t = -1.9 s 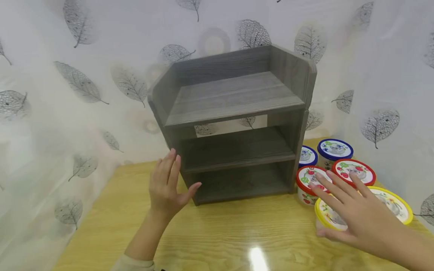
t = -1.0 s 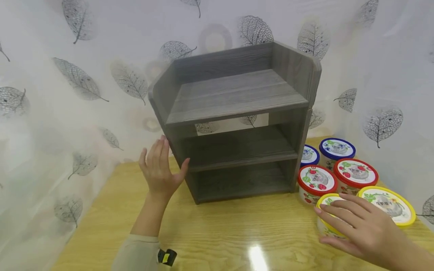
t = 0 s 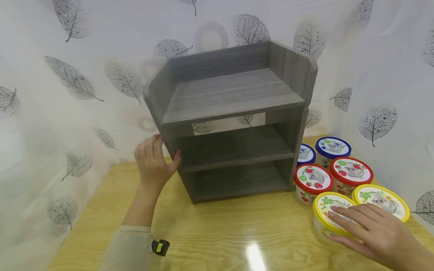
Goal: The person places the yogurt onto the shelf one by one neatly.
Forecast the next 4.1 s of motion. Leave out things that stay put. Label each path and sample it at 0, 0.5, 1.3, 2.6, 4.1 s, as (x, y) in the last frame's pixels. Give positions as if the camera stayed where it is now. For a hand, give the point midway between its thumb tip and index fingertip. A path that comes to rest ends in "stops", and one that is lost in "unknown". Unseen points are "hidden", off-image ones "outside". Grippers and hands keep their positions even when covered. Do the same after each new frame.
yellow-lidded yogurt cup: (333, 216) (333, 216) (334, 217) (332, 217) (306, 181)
right hand: (333, 232) (338, 237) (347, 240) (346, 239) (324, 203)

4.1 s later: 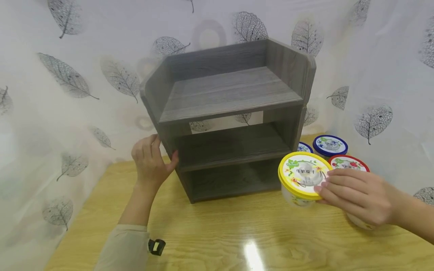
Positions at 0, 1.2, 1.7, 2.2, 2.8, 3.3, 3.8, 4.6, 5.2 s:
yellow-lidded yogurt cup: (305, 179) (276, 153) (257, 142) (240, 123) (221, 102) (214, 94) (205, 88) (198, 84) (192, 81)
right hand: (323, 200) (295, 164) (273, 152) unknown

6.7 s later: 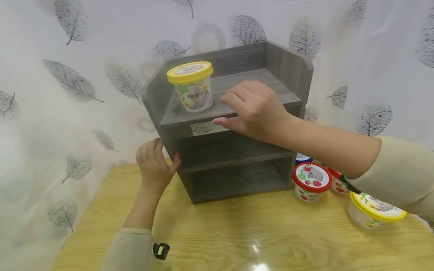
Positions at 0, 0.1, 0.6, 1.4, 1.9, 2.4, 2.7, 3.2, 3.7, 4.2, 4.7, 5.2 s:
right hand: (218, 111) (221, 114) (236, 131) (265, 164) (289, 171) (312, 175) (322, 181) (338, 193) (359, 204) (371, 212) (383, 221) (388, 224)

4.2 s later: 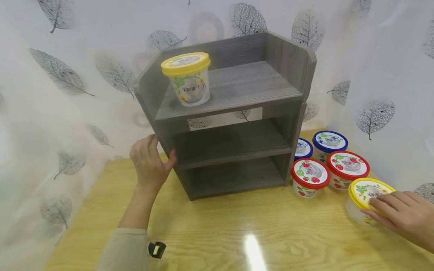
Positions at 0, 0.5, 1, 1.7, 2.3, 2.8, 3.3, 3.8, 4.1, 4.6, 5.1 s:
yellow-lidded yogurt cup: (372, 202) (374, 202) (376, 203) (366, 203) (353, 205) (344, 206) (334, 207) (323, 201) (321, 199) (315, 195) (307, 185)
right hand: (370, 210) (383, 218) (388, 222) (385, 230) (369, 227) (357, 228) (348, 230) (339, 224) (337, 220) (330, 217) (325, 207)

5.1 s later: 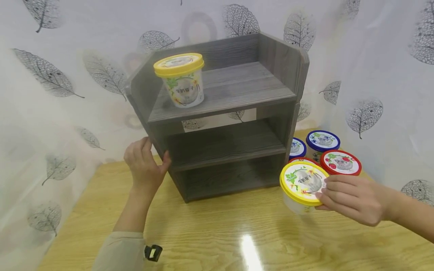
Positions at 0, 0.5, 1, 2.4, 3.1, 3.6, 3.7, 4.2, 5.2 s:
yellow-lidded yogurt cup: (304, 187) (300, 171) (300, 152) (278, 90) (260, 79) (259, 76) (258, 76) (257, 73) (255, 68)
right hand: (320, 206) (318, 188) (318, 168) (300, 102) (271, 82) (263, 72) (262, 70) (258, 65) (254, 59)

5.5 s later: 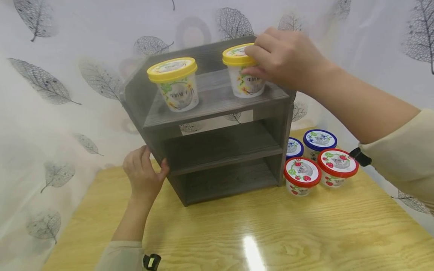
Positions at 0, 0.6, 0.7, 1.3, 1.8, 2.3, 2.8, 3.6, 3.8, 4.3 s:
right hand: (247, 63) (254, 78) (254, 81) (267, 106) (274, 128) (277, 141) (281, 150) (291, 170) (293, 174) (298, 182)

